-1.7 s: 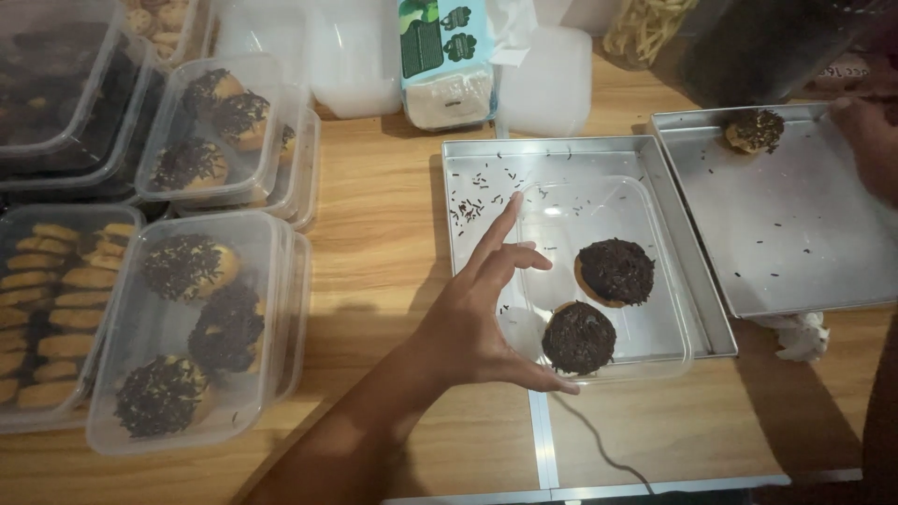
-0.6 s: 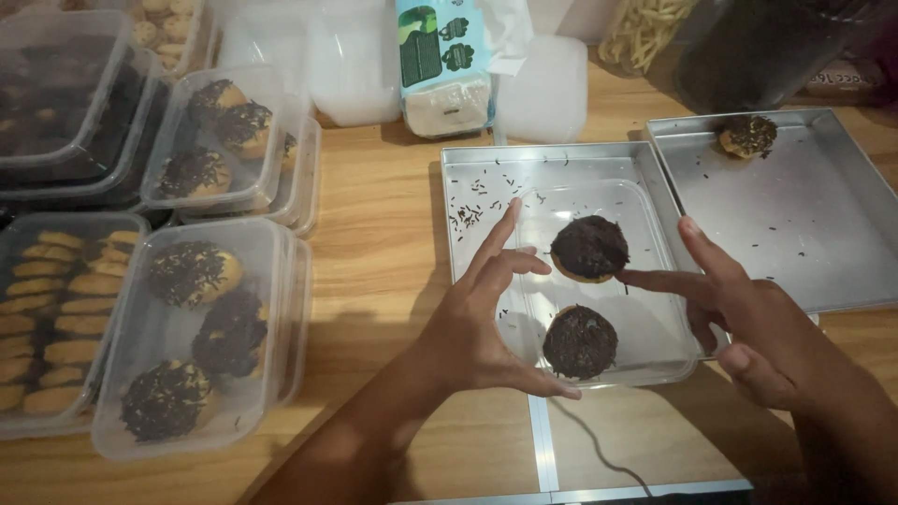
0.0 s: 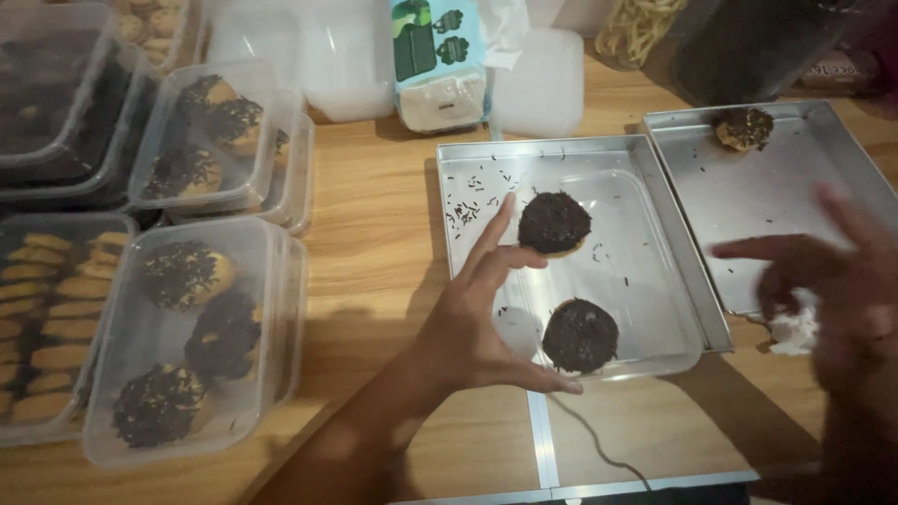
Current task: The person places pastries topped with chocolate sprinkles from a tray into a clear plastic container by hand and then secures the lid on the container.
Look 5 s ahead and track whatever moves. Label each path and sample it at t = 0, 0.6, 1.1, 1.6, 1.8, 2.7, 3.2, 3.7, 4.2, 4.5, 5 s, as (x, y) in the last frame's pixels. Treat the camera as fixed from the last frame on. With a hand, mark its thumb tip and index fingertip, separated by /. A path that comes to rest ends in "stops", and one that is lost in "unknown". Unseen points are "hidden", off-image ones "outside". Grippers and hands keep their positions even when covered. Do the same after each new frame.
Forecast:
clear plastic container: (600, 276) (604, 268) (603, 266) (601, 266) (602, 266) (607, 272) (598, 267) (597, 273) (604, 277) (599, 278) (585, 264)
pastry with dark chocolate sprinkles: (554, 224) (556, 220) (554, 218) (552, 217) (555, 218) (556, 221) (550, 217) (548, 221) (553, 224) (551, 225) (534, 211)
pastry with dark chocolate sprinkles: (579, 335) (582, 328) (581, 327) (580, 326) (582, 327) (584, 334) (579, 328) (576, 332) (581, 336) (579, 340) (567, 322)
pastry with chocolate and yellow sprinkles: (742, 129) (742, 129) (742, 129) (742, 129) (742, 129) (757, 128) (752, 128) (739, 122) (632, 259) (618, 268) (610, 256)
crumpled white tissue: (793, 330) (791, 329) (785, 336) (793, 340) (779, 362) stops
left hand: (568, 397)/(545, 270) (574, 387)/(546, 271) (574, 386)/(545, 265) (572, 385)/(543, 266) (574, 384)/(546, 268) (574, 394)/(544, 270) (568, 390)/(541, 269) (566, 394)/(539, 269) (570, 399)/(543, 270) (570, 401)/(540, 275) (560, 379)/(524, 261)
right hand: (879, 309)/(820, 193) (770, 372)/(777, 333) (768, 386)/(780, 341) (767, 417)/(790, 344) (878, 307)/outside (720, 144)/(828, 63) (713, 139)/(831, 68) (719, 150)/(858, 39) (644, 314)/(671, 130) (632, 322)/(641, 148) (798, 313)/(809, 274)

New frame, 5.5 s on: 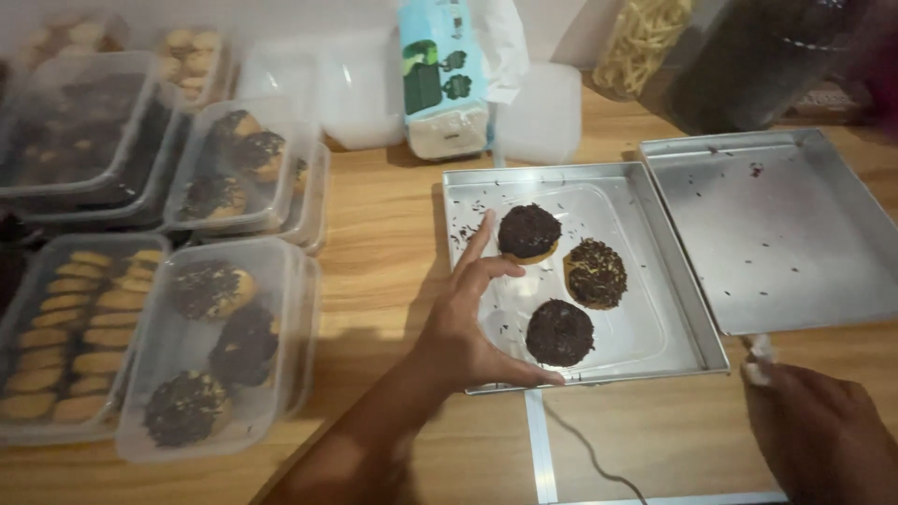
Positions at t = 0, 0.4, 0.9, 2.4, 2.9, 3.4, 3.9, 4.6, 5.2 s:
clear plastic container: (575, 281) (564, 274) (544, 250) (537, 250) (540, 251) (534, 249) (535, 239) (551, 250) (569, 270)
clear plastic lid: (539, 111) (539, 111) (539, 111) (539, 108) (557, 95) (615, 84) (547, 217) (559, 247) (579, 264)
pastry with dark chocolate sprinkles: (529, 233) (518, 227) (495, 213) (488, 214) (490, 214) (485, 212) (485, 204) (503, 210) (534, 220)
pastry with dark chocolate sprinkles: (560, 332) (553, 325) (536, 301) (532, 303) (534, 302) (529, 298) (524, 291) (541, 301) (563, 321)
pastry with chocolate and yellow sprinkles: (595, 274) (582, 270) (551, 250) (494, 259) (495, 258) (518, 256) (544, 243) (577, 247) (626, 268)
crumpled white tissue: (759, 361) (769, 363) (780, 364) stops
left hand: (552, 386)/(521, 276) (546, 377)/(512, 271) (540, 350)/(492, 253) (539, 354)/(488, 257) (537, 348)/(493, 255) (531, 342)/(487, 254) (523, 333)/(488, 249) (538, 349)/(501, 253) (558, 377)/(503, 242)
right hand: (758, 422)/(745, 361) (753, 379)/(763, 364) (791, 283)/(787, 270) (581, 145)/(583, 131) (596, 128)/(601, 126) (668, 172)/(678, 166) (630, 299)/(644, 291) (672, 242)/(655, 206) (628, 248)/(596, 210)

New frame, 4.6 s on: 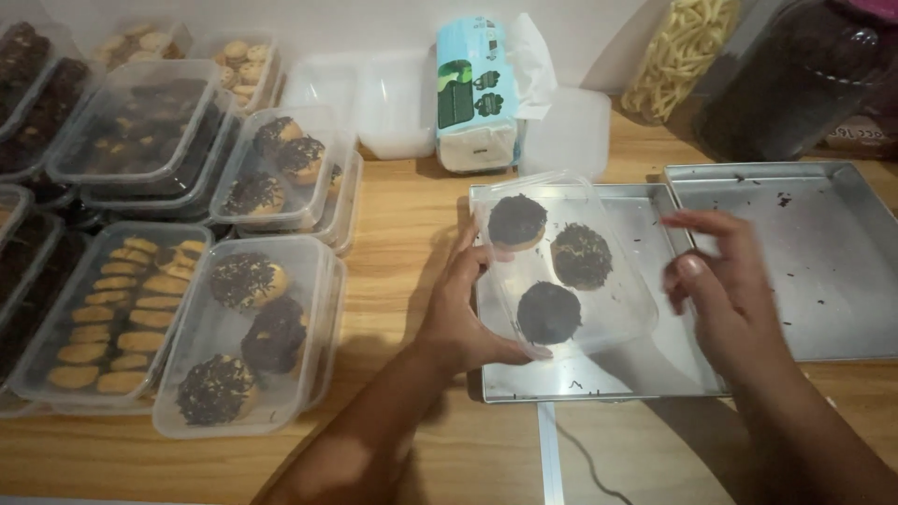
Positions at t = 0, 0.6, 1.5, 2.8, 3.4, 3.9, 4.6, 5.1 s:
clear plastic container: (561, 264) (578, 284) (586, 286) (587, 294) (584, 300) (586, 304) (588, 309) (594, 314)
clear plastic lid: (567, 260) (606, 274) (622, 272) (624, 279) (617, 286) (615, 287) stops
pastry with dark chocolate sprinkles: (516, 223) (546, 234) (553, 234) (551, 240) (542, 248) (540, 254) (545, 258) (546, 264)
pastry with dark chocolate sprinkles: (549, 313) (569, 334) (572, 333) (571, 342) (564, 353) (571, 357) (576, 364) (579, 371)
pastry with chocolate and yellow sprinkles: (581, 257) (608, 280) (613, 279) (611, 287) (604, 295) (603, 296) (608, 305) (611, 309)
left hand: (543, 360)/(512, 264) (561, 387)/(515, 253) (560, 378)/(511, 235) (567, 396)/(529, 225) (522, 304)/(516, 225) (548, 332)/(512, 219) (556, 343)/(503, 220) (566, 357)/(529, 241)
right hand: (681, 263)/(666, 228) (637, 267)/(609, 229) (634, 272)/(615, 226) (647, 252)/(609, 232) (638, 259)/(604, 241) (627, 273)/(597, 241) (642, 254)/(592, 254) (644, 253)/(594, 254)

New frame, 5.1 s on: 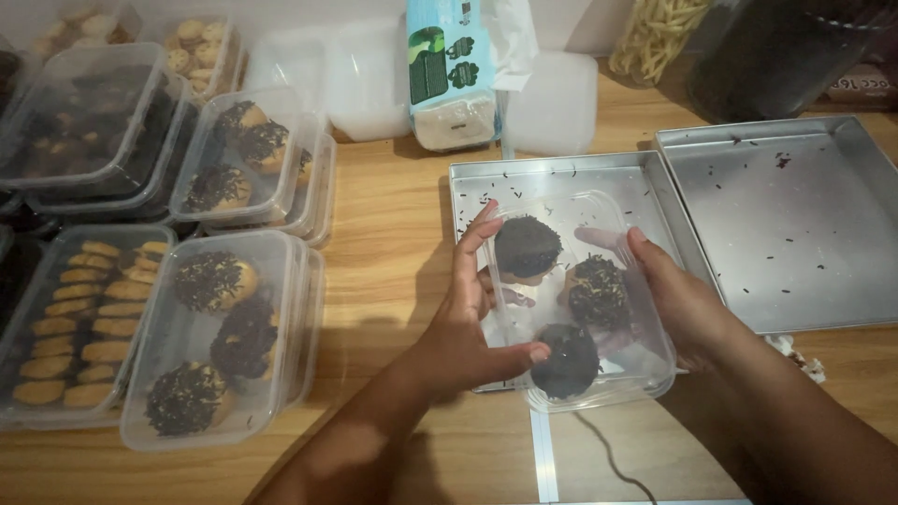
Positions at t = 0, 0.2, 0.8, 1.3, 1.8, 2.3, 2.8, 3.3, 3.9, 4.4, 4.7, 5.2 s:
clear plastic container: (578, 299) (580, 300) (575, 311) (568, 316) (578, 318) (572, 327) (562, 324) (554, 325) (550, 330) (601, 389) (593, 408) (596, 400)
clear plastic lid: (581, 297) (583, 298) (576, 309) (571, 314) (580, 317) (573, 326) (563, 323) (556, 323) (552, 329) (605, 386) (601, 401) (601, 396)
pastry with dark chocolate sprinkles: (526, 248) (527, 249) (521, 258) (516, 268) (522, 269) (517, 272) (506, 270) (505, 269) (505, 271) (521, 352) (519, 409) (519, 393)
pastry with dark chocolate sprinkles: (564, 361) (566, 361) (564, 373) (560, 380) (566, 382) (557, 387) (540, 389) (532, 391) (525, 397) (621, 461) (628, 484) (633, 465)
pastry with chocolate and yellow sprinkles: (596, 293) (600, 293) (591, 299) (589, 307) (596, 308) (590, 312) (576, 322) (576, 325) (572, 332) (618, 370) (619, 417) (615, 383)
left hand: (546, 351)/(503, 226) (548, 353)/(504, 227) (499, 287)/(494, 219) (503, 317)/(488, 225) (503, 319)/(508, 232) (488, 279)/(501, 234) (475, 271)/(486, 231) (475, 267)/(473, 213) (472, 266)/(479, 213) (510, 310)/(549, 281) (543, 312)/(552, 359) (532, 306)/(543, 305)
right hand: (632, 230)/(579, 233) (631, 230)/(581, 225) (624, 237)/(576, 225) (615, 239)/(573, 236) (615, 242)/(572, 232) (617, 250)/(573, 232) (605, 255)/(565, 233) (604, 265)/(573, 225) (598, 272)/(567, 233) (602, 295)/(562, 274) (594, 346)/(556, 321) (599, 314)/(560, 302)

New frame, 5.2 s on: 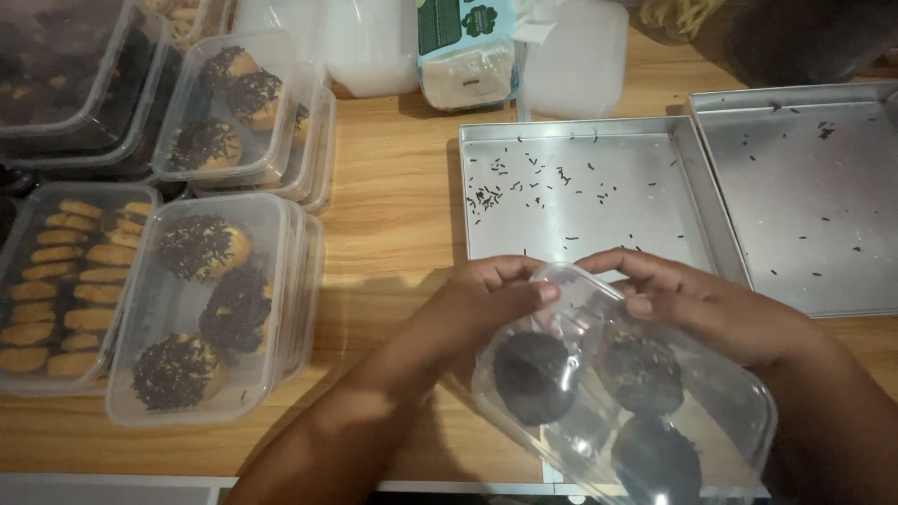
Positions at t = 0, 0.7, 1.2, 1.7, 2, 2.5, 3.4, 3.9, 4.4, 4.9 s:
clear plastic container: (617, 389) (584, 285) (570, 280) (598, 287) (600, 333) (597, 403) (584, 306) (566, 356) (554, 315) (522, 254)
clear plastic lid: (623, 384) (584, 285) (570, 280) (599, 287) (601, 332) (600, 401) (584, 305) (566, 355) (554, 314) (522, 251)
pastry with dark chocolate sprinkles: (533, 377) (502, 300) (495, 297) (526, 317) (527, 369) (541, 464) (582, 373) (578, 430) (581, 379) (564, 309)
pastry with dark chocolate sprinkles: (655, 460) (636, 323) (628, 316) (657, 316) (665, 351) (672, 401) (645, 252) (613, 292) (584, 247) (530, 192)
pastry with chocolate and yellow sprinkles: (640, 372) (587, 251) (578, 245) (598, 253) (587, 291) (580, 369) (556, 269) (530, 325) (515, 294) (480, 252)
left hand: (555, 287)/(564, 284) (481, 218)/(493, 202) (472, 212)/(475, 197) (496, 239)/(524, 205) (503, 265)/(515, 283) (555, 335)/(547, 363) (513, 258)/(521, 283) (513, 268)/(522, 297) (478, 233)/(501, 272) (419, 206)/(460, 229)
right hand: (624, 296)/(579, 281) (698, 210)/(637, 217) (673, 207)/(627, 208) (682, 197)/(632, 199) (660, 227)/(612, 237) (631, 282)/(586, 304) (688, 205)/(625, 201) (646, 242)/(595, 237) (621, 306)/(594, 200) (608, 343)/(574, 221)

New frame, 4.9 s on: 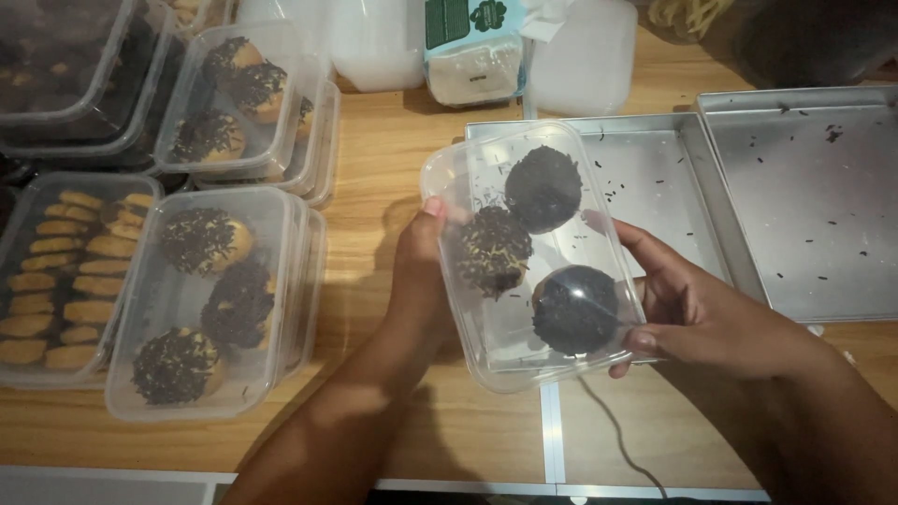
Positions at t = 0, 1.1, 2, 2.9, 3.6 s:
clear plastic container: (533, 252) (587, 182) (607, 219) (588, 206) (259, 360)
clear plastic lid: (533, 250) (587, 176) (607, 212) (590, 196) (253, 347)
pastry with dark chocolate sprinkles: (575, 309) (605, 250) (585, 272) (532, 251) (234, 463)
pastry with dark chocolate sprinkles: (543, 189) (623, 137) (652, 198) (635, 212) (361, 291)
pastry with chocolate and yellow sprinkles: (491, 250) (551, 185) (569, 196) (544, 186) (188, 329)
left hand: (429, 202)/(470, 226) (522, 244)/(526, 238) (509, 227)/(541, 240) (559, 332)/(441, 156) (329, 479)/(146, 450)
right hand: (622, 344)/(587, 219) (638, 291)/(625, 186) (709, 189)/(660, 166) (713, 206)/(672, 175) (710, 223)/(730, 244)

